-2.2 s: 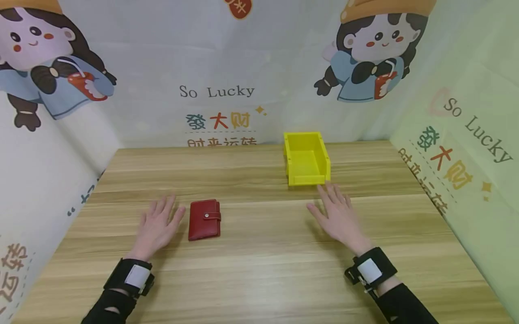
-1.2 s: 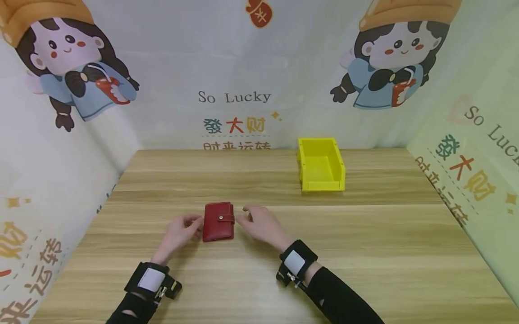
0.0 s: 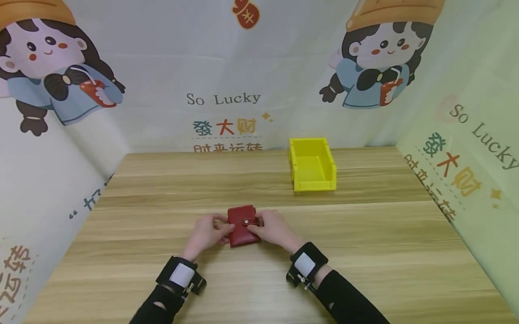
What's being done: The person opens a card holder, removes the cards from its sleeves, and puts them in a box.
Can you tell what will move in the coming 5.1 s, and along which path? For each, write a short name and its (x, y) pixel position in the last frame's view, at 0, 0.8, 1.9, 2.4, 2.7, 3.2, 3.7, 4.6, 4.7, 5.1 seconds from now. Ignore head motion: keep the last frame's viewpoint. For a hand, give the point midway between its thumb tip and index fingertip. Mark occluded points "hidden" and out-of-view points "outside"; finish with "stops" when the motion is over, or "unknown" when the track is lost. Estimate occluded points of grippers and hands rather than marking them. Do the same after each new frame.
red card holder: (243, 226) (276, 228) (285, 229) stops
left hand: (227, 220) (259, 222) (268, 227) stops
right hand: (245, 223) (276, 226) (282, 224) (281, 223) (283, 223) (291, 222) (304, 222) (298, 220) (291, 220) (288, 224)

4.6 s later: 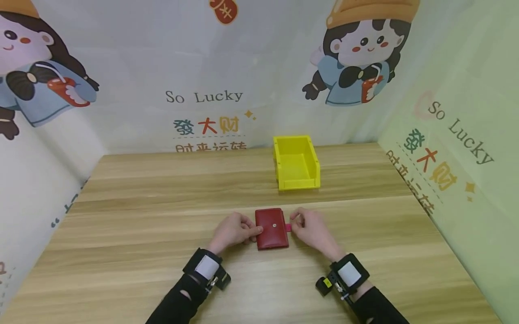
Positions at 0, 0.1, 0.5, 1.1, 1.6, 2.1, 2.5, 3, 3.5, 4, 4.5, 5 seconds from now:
red card holder: (272, 229) (271, 229) (272, 229) (271, 229) (268, 231) (262, 230) stops
left hand: (253, 227) (253, 227) (253, 227) (252, 221) (249, 215) (235, 223) (231, 227) (232, 223) (253, 219) (256, 225) stops
right hand: (283, 219) (277, 220) (274, 223) (263, 214) (249, 214) (253, 222) (272, 220) (275, 225) stops

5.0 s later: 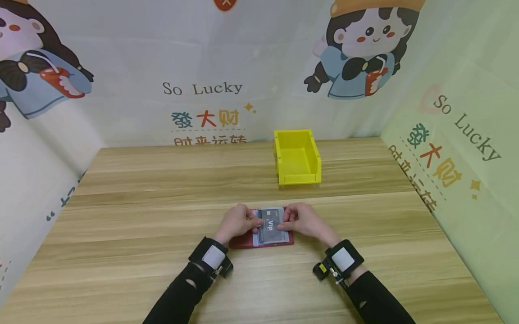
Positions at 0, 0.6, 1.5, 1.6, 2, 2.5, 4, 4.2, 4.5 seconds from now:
black VIP card: (272, 225) (268, 226) (252, 223) (252, 221) (264, 217) (283, 196) (286, 168) (284, 169) (277, 169)
left hand: (255, 221) (251, 221) (239, 218) (239, 216) (247, 212) (248, 219) (247, 224) stops
right hand: (275, 221) (275, 221) (275, 221) (275, 220) (265, 216) (281, 197) (280, 169) (278, 169) (273, 169)

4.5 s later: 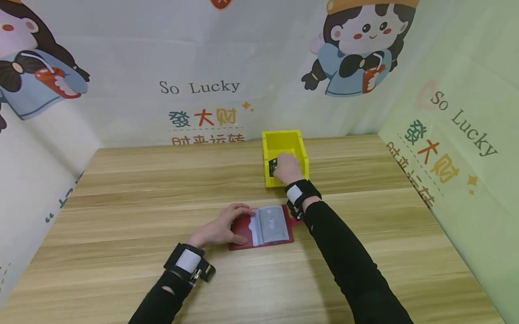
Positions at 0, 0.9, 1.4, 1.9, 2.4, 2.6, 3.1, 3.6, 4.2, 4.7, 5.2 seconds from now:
left hand: (246, 222) (246, 222) (245, 221) (246, 219) (249, 217) (249, 218) (247, 216) (245, 211) (240, 217) (243, 214) (254, 219)
right hand: (271, 168) (273, 170) (271, 167) (268, 208) (272, 212) (273, 211) (275, 210) (257, 217) (259, 215) (269, 214) (270, 214)

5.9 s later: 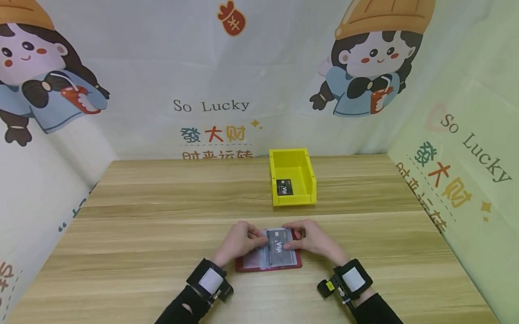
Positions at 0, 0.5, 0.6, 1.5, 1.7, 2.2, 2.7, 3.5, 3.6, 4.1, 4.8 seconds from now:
black VIP card: (280, 247) (280, 247) (280, 247) (278, 246) (274, 247) (261, 246) (260, 238) (267, 232) (269, 230) (283, 211) (293, 179)
left hand: (260, 234) (261, 234) (261, 234) (261, 236) (258, 236) (247, 235) (246, 229) (251, 223) (251, 224) (255, 236) (255, 237)
right hand: (275, 231) (275, 231) (275, 231) (275, 231) (276, 231) (275, 232) (274, 225) (268, 227) (269, 225) (282, 209) (290, 179)

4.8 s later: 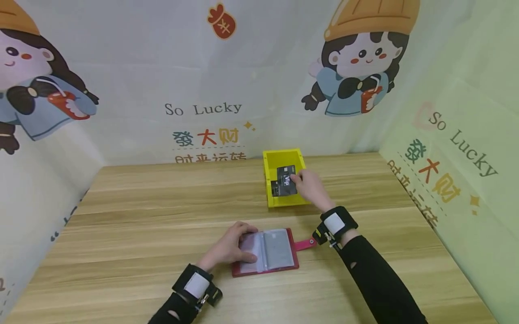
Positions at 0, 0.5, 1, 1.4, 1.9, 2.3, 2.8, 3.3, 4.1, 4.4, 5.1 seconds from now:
black VIP card: (287, 180) (282, 178) (279, 183) (278, 186) stops
right hand: (285, 180) (279, 178) (274, 180) (274, 182) (276, 182) (273, 182) (272, 208) (269, 229) (272, 231) (271, 231) (269, 234)

